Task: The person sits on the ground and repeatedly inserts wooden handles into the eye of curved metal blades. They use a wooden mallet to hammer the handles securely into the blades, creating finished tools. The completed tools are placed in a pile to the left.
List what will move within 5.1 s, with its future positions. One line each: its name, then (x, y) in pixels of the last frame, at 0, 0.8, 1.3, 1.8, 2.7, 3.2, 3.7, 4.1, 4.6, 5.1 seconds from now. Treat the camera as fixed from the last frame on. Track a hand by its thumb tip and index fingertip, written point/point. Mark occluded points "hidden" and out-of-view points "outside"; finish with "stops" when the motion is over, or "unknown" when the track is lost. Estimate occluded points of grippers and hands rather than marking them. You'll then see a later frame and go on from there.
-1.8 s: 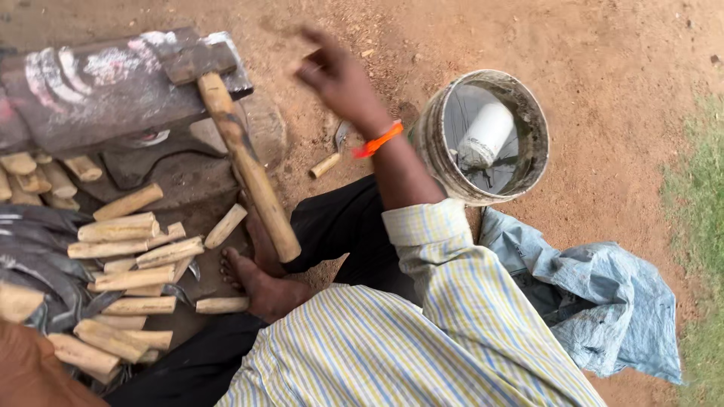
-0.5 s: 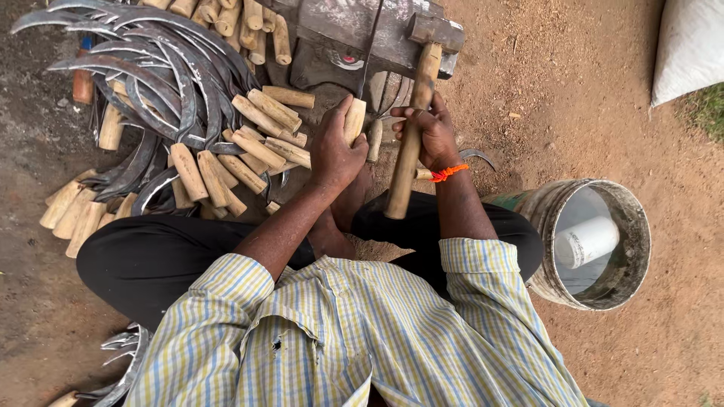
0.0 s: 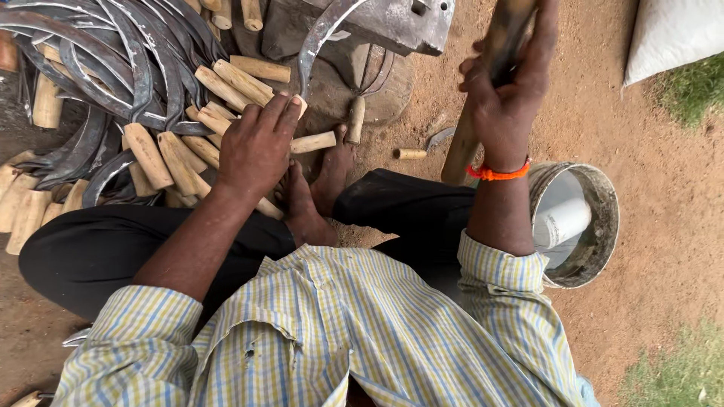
hammer with wooden handle: (498, 57) (435, 52) (527, 48) (511, 48) (495, 37) (454, 41) (431, 46) (472, 39) (446, 46) (427, 43)
sickle with wooden handle: (310, 47) (314, 45) (371, 30) (372, 32) (374, 23) (364, 28) (356, 28) (352, 31) (343, 37) (333, 36)
left hand: (279, 130)/(291, 103) (273, 123)/(285, 94) (321, 91)/(337, 63) (322, 89)/(341, 63) (330, 75)/(345, 52) (317, 92)/(331, 63) (304, 92)/(322, 66) (304, 98)/(319, 73) (299, 110)/(311, 82) (292, 121)/(301, 89)
right hand: (477, 68)/(532, 19) (426, 85)/(447, 18) (483, 82)/(552, 31) (478, 77)/(554, 32) (447, 87)/(485, 18) (433, 78)/(468, 5) (437, 70)/outside (452, 55)/(488, 3) (447, 67)/(475, 4) (448, 62)/outside

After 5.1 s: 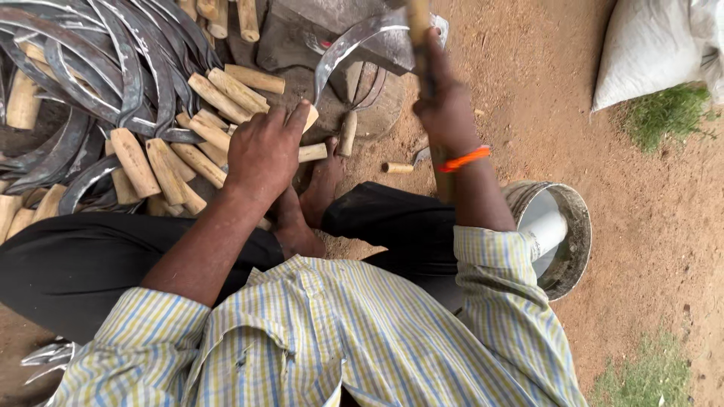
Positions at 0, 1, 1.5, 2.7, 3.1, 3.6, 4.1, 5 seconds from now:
hammer with wooden handle: (428, 68) (455, 61) (430, 78) (433, 42) (439, 50) (412, 56) (428, 43) (423, 89)
sickle with wooden handle: (334, 54) (287, 55) (271, 55) (343, 30) (344, 40) (343, 51) (342, 63) (348, 37)
left hand: (290, 135)/(301, 104) (254, 151)/(257, 118) (242, 159)/(242, 124) (315, 76)/(319, 77) (304, 92)/(313, 87) (293, 104)/(303, 99) (274, 118)/(287, 113) (329, 131)/(315, 87)
right hand: (443, 84)/(482, 16) (441, 102)/(469, 24) (427, 123)/(446, 52) (422, 76)/(445, 9) (426, 82)/(456, 16) (413, 102)/(414, 27) (417, 79)/(444, 7) (410, 123)/(443, 62)

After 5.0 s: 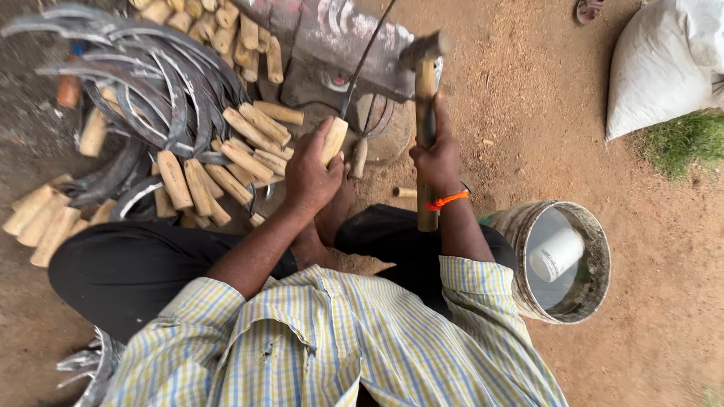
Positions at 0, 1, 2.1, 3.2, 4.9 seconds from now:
hammer with wooden handle: (425, 119) (402, 76) (401, 115) (394, 107) (421, 171)
sickle with wooden handle: (355, 77) (361, 123) (340, 71) (262, 24) outside
left hand: (340, 157)/(327, 119) (309, 188)/(319, 177) (322, 151)/(311, 112) (273, 127)/(252, 92) outside
right hand: (416, 149)/(442, 94) (412, 112)/(413, 41) (399, 153)/(414, 95) (390, 150)/(402, 95) (436, 156)/(443, 148)

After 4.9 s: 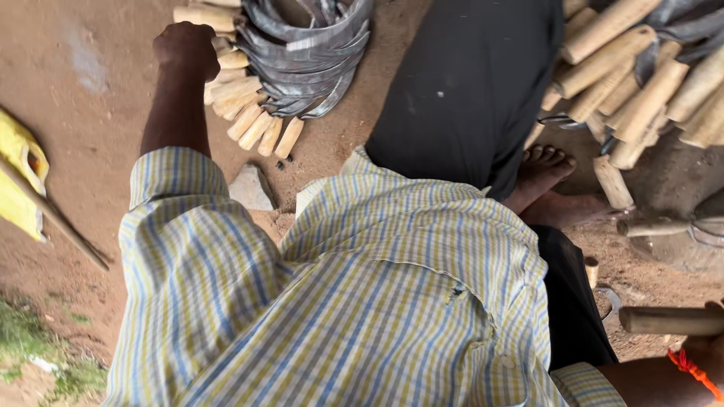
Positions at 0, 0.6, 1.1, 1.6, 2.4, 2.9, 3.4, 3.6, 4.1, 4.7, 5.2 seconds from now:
hammer with wooden handle: (684, 321) outside outside outside outside outside outside outside outside outside outside
right hand: (685, 315)/(694, 316) (712, 349)/outside (702, 333)/outside (692, 312)/outside outside outside outside outside outside outside outside

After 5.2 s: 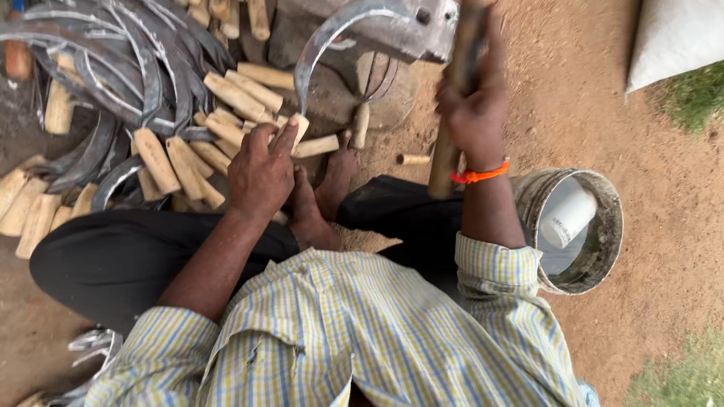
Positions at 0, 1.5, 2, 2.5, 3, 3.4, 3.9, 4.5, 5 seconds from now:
hammer with wooden handle: (462, 68) (411, 75) (411, 78) (410, 77) (414, 78) (418, 41) (441, 69) (446, 42) (438, 28)
sickle with wooden handle: (310, 57) (297, 9) outside (314, 26) (348, 50) (349, 79) (300, 23) (296, 27) (303, 22)
left hand: (285, 154)/(294, 121) (267, 108)/(298, 86) (306, 111)/(285, 84) (316, 124)/(296, 101) (306, 135)/(308, 122) (295, 158)/(303, 149) (277, 125)/(280, 91) (266, 117)/(272, 86) (270, 116)/(278, 80)
right hand: (443, 88)/(485, 22) (402, 120)/(420, 59) (397, 117)/(422, 56) (397, 123)/(420, 60) (405, 120)/(430, 53) (408, 85)/(420, 1) (440, 119)/(472, 44) (431, 77)/(476, 7) (417, 69)/outside

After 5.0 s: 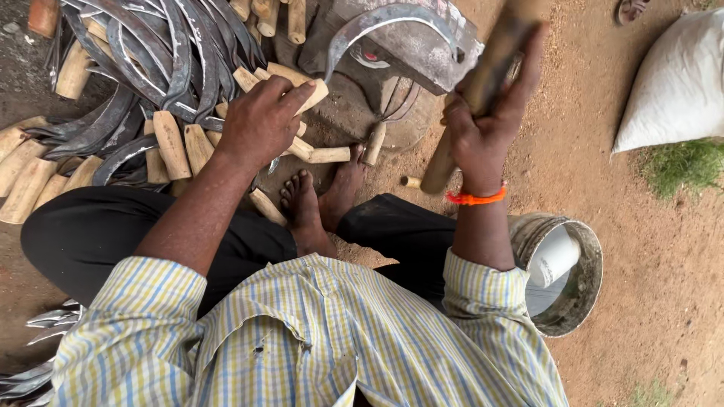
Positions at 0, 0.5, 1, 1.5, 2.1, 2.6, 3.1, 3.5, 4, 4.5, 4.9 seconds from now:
hammer with wooden handle: (489, 74) (496, 66) (461, 66) (418, 72) (484, 74) (485, 70) (484, 69) (477, 69) (430, 74) (451, 73) (472, 97)
sickle with wooden handle: (345, 36) (357, 30) (367, 19) (370, 16) (361, 27) (350, 31) (337, 36) (323, 39) (311, 38) (275, 36) (293, 49)
left hand: (294, 119)/(310, 86) (305, 111)/(319, 72) (321, 96)/(331, 58) (324, 90)/(335, 54) (314, 107)/(325, 65) (303, 117)/(315, 76) (296, 128)/(303, 87) (284, 136)/(288, 97) (270, 140)/(273, 101) (249, 143)/(246, 102) (285, 131)/(271, 93)
right hand: (447, 102)/(508, 50) (443, 106)/(503, 49) (432, 103)/(473, 39) (429, 105)/(455, 36) (455, 104)/(509, 38) (448, 101)/(506, 42) (453, 102)/(510, 37) (452, 95)/(496, 30) (434, 113)/(459, 39) (433, 123)/(461, 53) (447, 137)/(488, 80)

